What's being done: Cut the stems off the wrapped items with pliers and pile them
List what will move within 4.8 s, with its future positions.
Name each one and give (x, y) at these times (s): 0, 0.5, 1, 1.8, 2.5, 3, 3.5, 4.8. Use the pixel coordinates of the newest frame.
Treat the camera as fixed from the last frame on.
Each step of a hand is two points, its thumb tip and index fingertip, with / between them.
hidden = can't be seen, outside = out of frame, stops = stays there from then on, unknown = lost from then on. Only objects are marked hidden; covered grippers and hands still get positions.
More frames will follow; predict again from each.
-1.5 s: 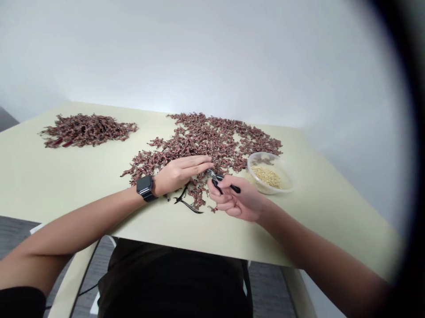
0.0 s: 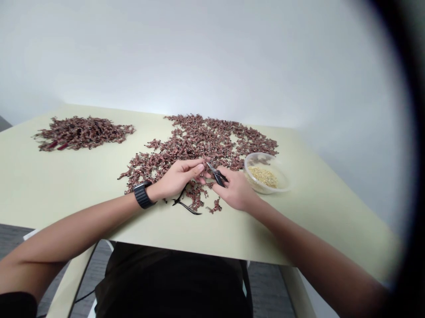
right hand: (215, 185)/(219, 184) (212, 188)/(217, 188) (215, 184)/(222, 185) (217, 184)/(225, 185) (217, 185)/(224, 186) (217, 188)/(224, 191) (218, 183)/(226, 182) (217, 181)/(226, 182)

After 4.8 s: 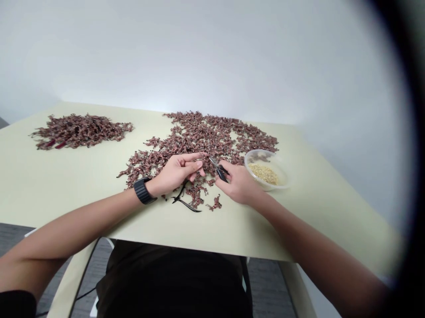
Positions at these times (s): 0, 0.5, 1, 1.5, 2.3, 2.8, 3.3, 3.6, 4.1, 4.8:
left hand: (205, 164)/(209, 153) (205, 166)/(211, 155) (197, 168)/(210, 158) (204, 165)/(209, 156) (204, 165)/(203, 163) (206, 174)/(202, 173) (207, 170)/(203, 173) (207, 172)/(208, 171) (206, 172)/(207, 170) (201, 169)/(208, 158)
right hand: (216, 178)/(226, 179) (216, 181)/(223, 182) (217, 179)/(223, 185) (215, 181)/(223, 180) (213, 178)/(222, 179) (211, 177)/(215, 178) (211, 179)/(217, 178) (212, 181)/(213, 177) (213, 181)/(216, 179) (211, 181)/(216, 187)

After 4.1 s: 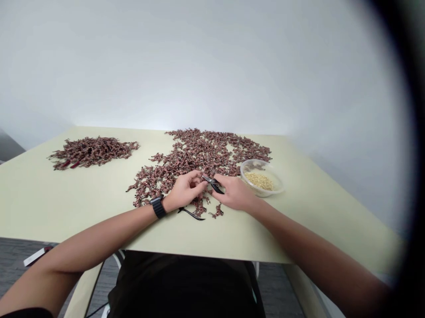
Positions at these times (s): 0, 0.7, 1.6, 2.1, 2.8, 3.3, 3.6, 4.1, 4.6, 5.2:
left hand: (208, 182)/(209, 180) (203, 180)/(208, 169) (204, 181)/(204, 180) (204, 180)/(204, 169) (202, 176)/(202, 173) (204, 178)/(204, 175) (203, 178)/(204, 175) (204, 179)/(204, 175) (198, 176)/(203, 170) (205, 177)/(204, 172)

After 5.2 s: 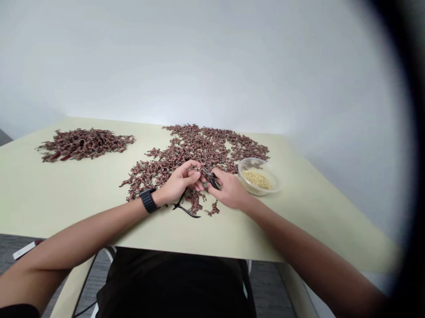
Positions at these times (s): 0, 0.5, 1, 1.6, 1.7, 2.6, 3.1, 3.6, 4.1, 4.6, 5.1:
right hand: (209, 184)/(216, 184) (206, 187)/(211, 188) (210, 185)/(218, 187) (209, 186)/(217, 186) (207, 188)/(214, 189) (210, 186)/(215, 185) (204, 188)/(209, 191) (207, 184)/(214, 187) (209, 186)/(216, 186) (210, 187)/(215, 195) (209, 186)/(214, 185)

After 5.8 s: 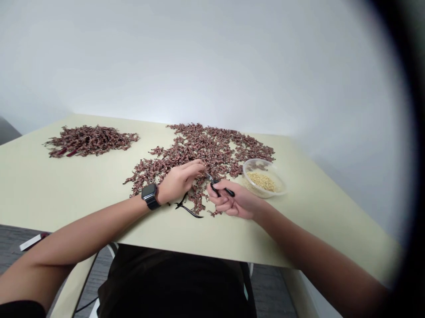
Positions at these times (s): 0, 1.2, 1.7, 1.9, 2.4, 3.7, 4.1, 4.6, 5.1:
left hand: (196, 175)/(204, 171) (206, 176)/(204, 171) (198, 173)/(202, 169) (204, 173)/(202, 169) (205, 174)/(204, 172) (202, 175)/(203, 170) (207, 176)/(204, 171) (196, 176)/(205, 171) (205, 173)/(202, 170)
right hand: (212, 189)/(217, 196) (211, 188)/(218, 189) (212, 187)/(220, 192) (212, 186)/(219, 187) (214, 186)/(221, 186) (212, 186)/(220, 189) (212, 187)/(218, 187) (213, 189)/(220, 195) (212, 185)/(219, 186)

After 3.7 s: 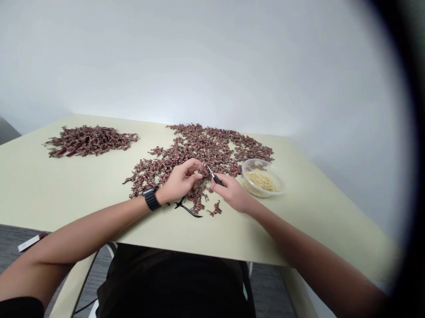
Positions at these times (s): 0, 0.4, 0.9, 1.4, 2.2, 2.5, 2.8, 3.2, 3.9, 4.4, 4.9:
left hand: (202, 175)/(203, 170) (206, 177)/(203, 171) (195, 176)/(205, 171) (205, 174)/(202, 171) (208, 178)/(204, 172) (201, 175)/(203, 170) (192, 175)/(205, 172) (205, 175)/(202, 169) (207, 176)/(203, 171) (207, 176)/(203, 171) (201, 176)/(203, 172)

